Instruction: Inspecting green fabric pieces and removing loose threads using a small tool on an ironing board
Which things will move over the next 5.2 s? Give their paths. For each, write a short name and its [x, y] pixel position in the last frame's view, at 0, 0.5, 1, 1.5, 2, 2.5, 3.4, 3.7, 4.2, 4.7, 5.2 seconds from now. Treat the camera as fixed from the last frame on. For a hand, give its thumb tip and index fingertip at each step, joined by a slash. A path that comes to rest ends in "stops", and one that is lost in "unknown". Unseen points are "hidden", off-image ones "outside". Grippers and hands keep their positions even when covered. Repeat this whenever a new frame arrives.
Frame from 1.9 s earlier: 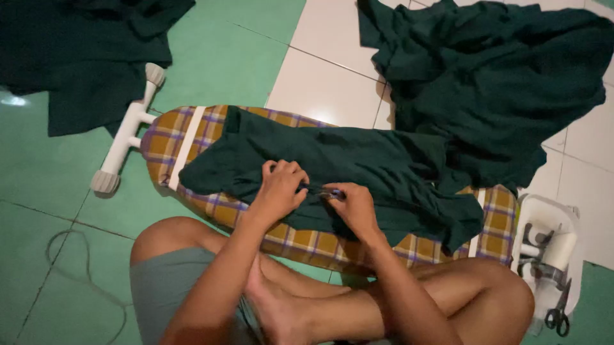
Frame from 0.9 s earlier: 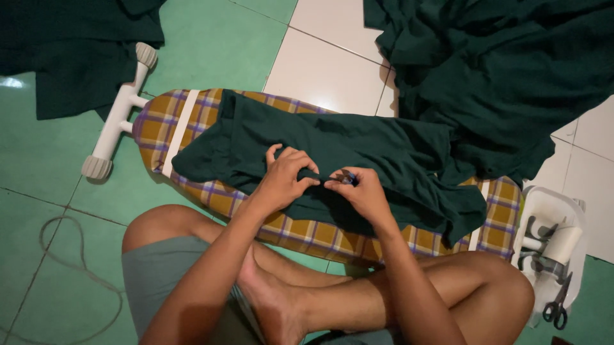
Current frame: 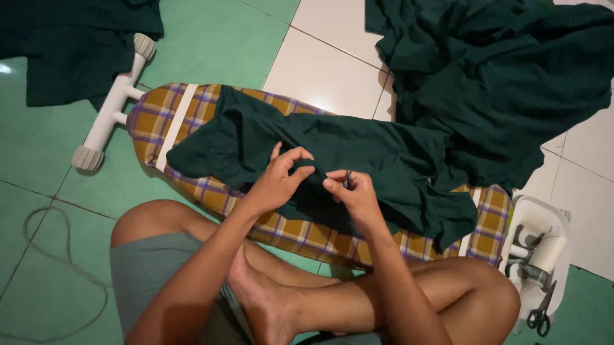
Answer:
small blue thread snips: [347, 179] [347, 174] [346, 177] [345, 183] [346, 171] [342, 179] [357, 171] [353, 173] stops
left hand: [313, 168]/[312, 168] [317, 165]/[317, 161] [323, 176]/[324, 160] [319, 177]/[319, 171] [307, 162]/[305, 156] [315, 170]/[319, 160] [316, 173]/[315, 166] [309, 165]/[312, 167] [320, 173]/[311, 156] [318, 179]/[318, 163] [319, 177]/[315, 170]
right hand: [323, 183]/[325, 179] [325, 172]/[327, 169] [321, 177]/[323, 171] [318, 180]/[324, 174] [355, 158]/[331, 156] [320, 177]/[322, 171] [338, 177]/[336, 172] [330, 176]/[331, 172] [322, 177]/[323, 176] stops

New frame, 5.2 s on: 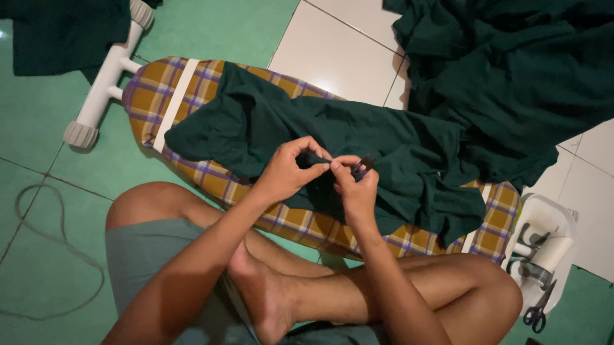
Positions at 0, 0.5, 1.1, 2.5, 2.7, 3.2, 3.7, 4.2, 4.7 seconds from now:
small blue thread snips: [361, 169] [354, 186] [351, 190] [358, 171] [363, 172] [364, 174] [355, 171] stops
left hand: [327, 168]/[324, 159] [325, 164]/[330, 165] [332, 172]/[336, 169] [331, 166]/[325, 160] [333, 167]/[329, 161] [327, 159]/[318, 153] [322, 165]/[326, 148] [327, 164]/[326, 162] [328, 162]/[324, 156]
right hand: [332, 165]/[332, 164] [324, 174]/[336, 164] [331, 172]/[328, 170] [325, 176]/[333, 169] [327, 177]/[335, 171] [329, 170]/[339, 166] [320, 179]/[330, 157] [334, 165]/[330, 174] [337, 163]/[333, 167]

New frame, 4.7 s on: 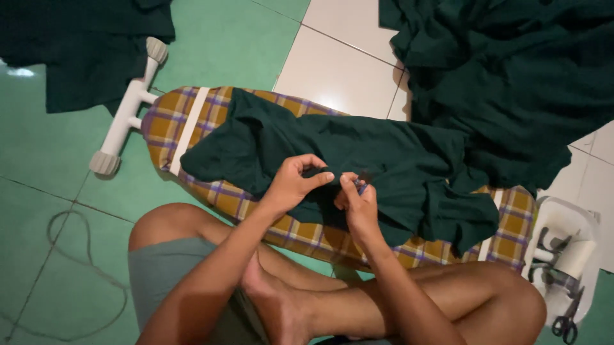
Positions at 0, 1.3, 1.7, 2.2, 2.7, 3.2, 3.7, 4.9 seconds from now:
small blue thread snips: [362, 185] [341, 176] [343, 175] [342, 176] [342, 176] [345, 177] [345, 178] [359, 178]
left hand: [334, 176]/[330, 170] [321, 163]/[319, 159] [323, 165]/[320, 163] [325, 165]/[323, 161] [326, 165]/[325, 161] [325, 167]/[324, 162] [326, 167]/[325, 162] [332, 175]/[336, 171]
right hand: [343, 176]/[339, 181] [349, 170]/[344, 167] [335, 176]/[338, 170] [334, 178]/[339, 172] [335, 177]/[339, 172] [336, 177]/[340, 172] [337, 176]/[341, 173] [346, 172]/[345, 170]

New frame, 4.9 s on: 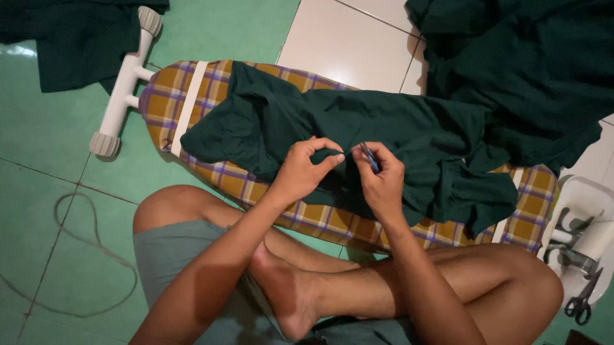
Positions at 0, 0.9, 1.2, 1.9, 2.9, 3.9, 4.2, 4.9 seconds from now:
small blue thread snips: [370, 158] [357, 153] [353, 154] [352, 154] [351, 151] [349, 152] [350, 152] [364, 163]
right hand: [356, 152]/[355, 149] [354, 157]/[356, 148] [352, 158]/[353, 151] [351, 158]/[352, 151] [355, 153]/[351, 148] [353, 154]/[350, 151] [354, 155]/[351, 151] [342, 163]/[349, 155]

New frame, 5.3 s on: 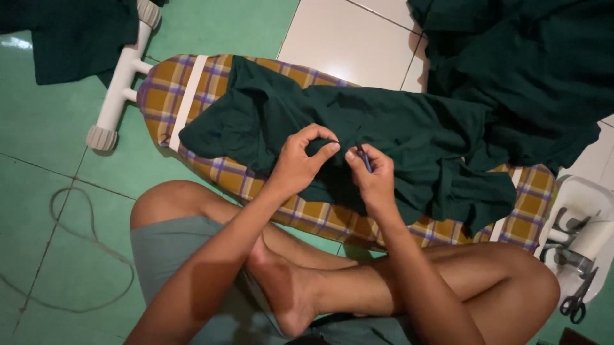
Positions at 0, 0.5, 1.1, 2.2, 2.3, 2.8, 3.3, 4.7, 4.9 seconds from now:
dark green folded garment: [349, 141] [348, 141] [347, 141] [347, 141] [348, 141] [349, 140] [352, 150] stops
small blue thread snips: [364, 158] [357, 149] [351, 151] [397, 147] [397, 152] [358, 161] [378, 163] [562, 217] [562, 217]
left hand: [336, 145]/[338, 141] [335, 143]/[338, 139] [336, 142]/[340, 140] [335, 142]/[337, 139] [333, 146]/[336, 141] [334, 153]/[336, 160] [326, 165]/[327, 159] [284, 182]/[275, 156] [277, 164]/[276, 161]
right hand: [348, 153]/[347, 157] [358, 151]/[354, 143] [353, 154]/[352, 148] [396, 148]/[392, 124] [361, 155]/[386, 124] [339, 166]/[344, 149] [350, 170]/[371, 166] [598, 196]/[605, 189] [459, 200]/[463, 188]

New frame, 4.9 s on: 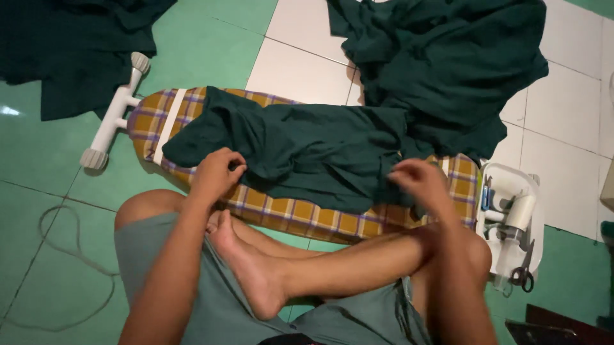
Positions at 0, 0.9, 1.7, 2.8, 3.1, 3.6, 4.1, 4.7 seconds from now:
left hand: [244, 168]/[243, 166] [212, 145]/[200, 125] [219, 152]/[213, 119] [233, 154]/[222, 143] [263, 165]/[258, 152] [258, 162]/[255, 131] [267, 168]/[268, 139] [268, 171]/[260, 136]
right hand: [391, 179]/[393, 170] [391, 167]/[389, 161] [410, 156]/[416, 145] [402, 153]/[405, 147] [337, 173]/[333, 167] [289, 181]/[289, 151] [269, 172]/[271, 144] [277, 176]/[294, 144]

